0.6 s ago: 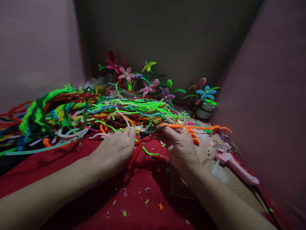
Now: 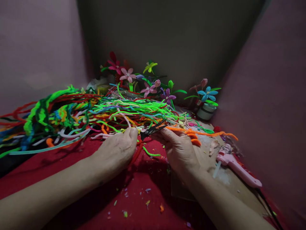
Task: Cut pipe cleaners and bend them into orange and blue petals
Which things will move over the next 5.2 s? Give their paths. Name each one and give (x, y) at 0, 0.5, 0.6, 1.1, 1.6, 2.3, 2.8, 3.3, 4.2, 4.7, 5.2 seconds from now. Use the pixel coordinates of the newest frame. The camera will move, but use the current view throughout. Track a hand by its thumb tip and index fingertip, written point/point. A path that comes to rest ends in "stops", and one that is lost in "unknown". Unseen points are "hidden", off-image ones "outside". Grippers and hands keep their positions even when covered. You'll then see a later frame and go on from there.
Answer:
scissors with red and yellow handles: (142, 137) (142, 137) (142, 137) (142, 136) (143, 138) (143, 138) (138, 125) (140, 125) (138, 124) (144, 129) (144, 129)
long orange pipe cleaner: (197, 133) (197, 133) (196, 134) (199, 136) (194, 135) (192, 134) (183, 130) (172, 127) (162, 133) (163, 133) (150, 143)
right hand: (161, 129)/(159, 126) (165, 127)/(163, 126) (165, 126)/(163, 124) (162, 128)/(161, 125) (162, 129)/(160, 127) (161, 131)/(159, 129) (160, 134)/(157, 133) (151, 140)/(150, 142) (154, 134)/(155, 141) (155, 133)/(154, 137) (159, 129)/(158, 133)

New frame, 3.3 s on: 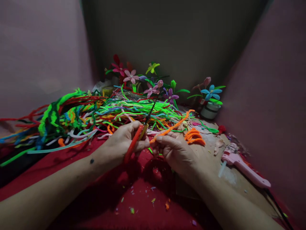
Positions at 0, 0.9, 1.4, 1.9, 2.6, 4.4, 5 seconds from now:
long orange pipe cleaner: (176, 126) (166, 132) (167, 132) (155, 142) (146, 152) (131, 154) (128, 151)
left hand: (154, 144)/(144, 139) (149, 141)/(143, 144) (152, 149)/(146, 146) (155, 148)/(149, 145) unknown
right hand: (156, 139)/(155, 142) (158, 134)/(159, 140) (160, 132)/(159, 136) (163, 129)/(162, 132) (161, 131)/(162, 136) (172, 125)/(174, 129) (171, 122)/(168, 127)

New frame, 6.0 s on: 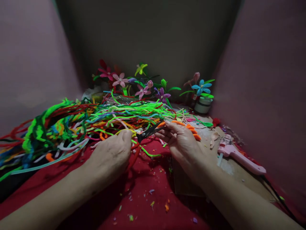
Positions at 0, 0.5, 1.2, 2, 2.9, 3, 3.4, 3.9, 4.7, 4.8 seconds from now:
scissors with red and yellow handles: (139, 138) (140, 138) (139, 138) (140, 141) (142, 145) (142, 146) (143, 148) (142, 146) (141, 144) (140, 144)
long orange pipe cleaner: (152, 131) (155, 130) (155, 131) (154, 129) (153, 133) (153, 133) (153, 135) (150, 136) stops
left hand: (127, 145)/(129, 145) (122, 141)/(126, 142) (122, 138)/(124, 142) (129, 149)/(133, 148) unknown
right hand: (165, 123)/(166, 124) (165, 125)/(163, 126) (168, 125)/(164, 128) (162, 124)/(161, 125) (160, 128)/(163, 129) (160, 128)/(163, 129) (160, 128)/(163, 130) (158, 130)/(160, 132) stops

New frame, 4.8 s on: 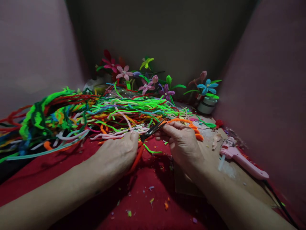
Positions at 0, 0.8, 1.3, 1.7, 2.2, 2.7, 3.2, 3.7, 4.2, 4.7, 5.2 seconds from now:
scissors with red and yellow handles: (142, 139) (142, 139) (143, 140) (139, 128) (141, 126) (145, 131) (139, 124) (137, 121) (139, 125) (138, 139) (138, 137)
long orange pipe cleaner: (154, 132) (153, 133) (152, 132) (151, 135) (150, 138) (152, 143) (143, 139) (142, 140) (147, 138) (167, 153) (139, 137)
left hand: (130, 146)/(132, 146) (129, 145)/(134, 144) (129, 147)/(136, 147) (134, 141)/(134, 140) (150, 144)/(140, 138) (150, 146)/(140, 141) (144, 145)/(136, 138) (142, 144)/(134, 137) (145, 141)/(135, 135) (130, 146)/(128, 145) (151, 139)/(155, 128)
right hand: (162, 126)/(163, 127) (161, 127)/(163, 128) (160, 129)/(162, 130) (161, 126)/(162, 128) (156, 128)/(155, 127) (167, 118)/(161, 125) (164, 120)/(163, 121) (167, 118)/(167, 125) (159, 126)/(158, 131) (169, 118)/(168, 127) (158, 125)/(153, 128)

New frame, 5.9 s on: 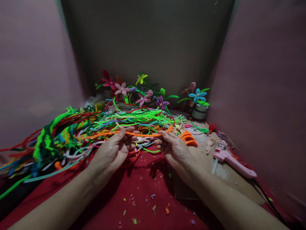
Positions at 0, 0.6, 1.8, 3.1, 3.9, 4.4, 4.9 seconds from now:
long orange pipe cleaner: (133, 134) (134, 130) (133, 128) (155, 137) (154, 137) (149, 132) (149, 134)
left hand: (128, 130)/(132, 129) (111, 124)/(115, 120) (135, 123)/(137, 127) (157, 137)/(156, 137) (159, 139)/(159, 140) (153, 135)/(151, 135) (153, 135)/(150, 137)
right hand: (162, 131)/(162, 132) (169, 124)/(171, 127) (171, 124)/(174, 124) (157, 142)/(154, 138) (149, 150)/(151, 156) (154, 143)/(149, 145) (153, 146)/(155, 145)

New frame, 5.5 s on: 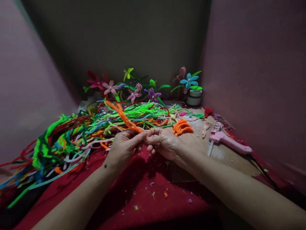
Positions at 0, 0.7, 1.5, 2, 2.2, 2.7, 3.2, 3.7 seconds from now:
long orange pipe cleaner: (135, 128) (134, 128) (133, 130) (136, 133) (137, 133) (140, 134) (140, 137) (139, 139)
left hand: (147, 132)/(146, 135) (144, 130)/(141, 138) (144, 131)/(141, 133) (144, 132)/(141, 132) (144, 132)/(143, 134) (144, 139)/(145, 140) (143, 147)/(141, 151) (138, 139)/(139, 132)
right hand: (144, 140)/(148, 136) (144, 137)/(141, 145) (142, 140)/(144, 144) (142, 141)/(143, 145) (143, 141)/(144, 145) (145, 140)/(146, 144) (146, 148)/(147, 154) (143, 139)/(142, 145)

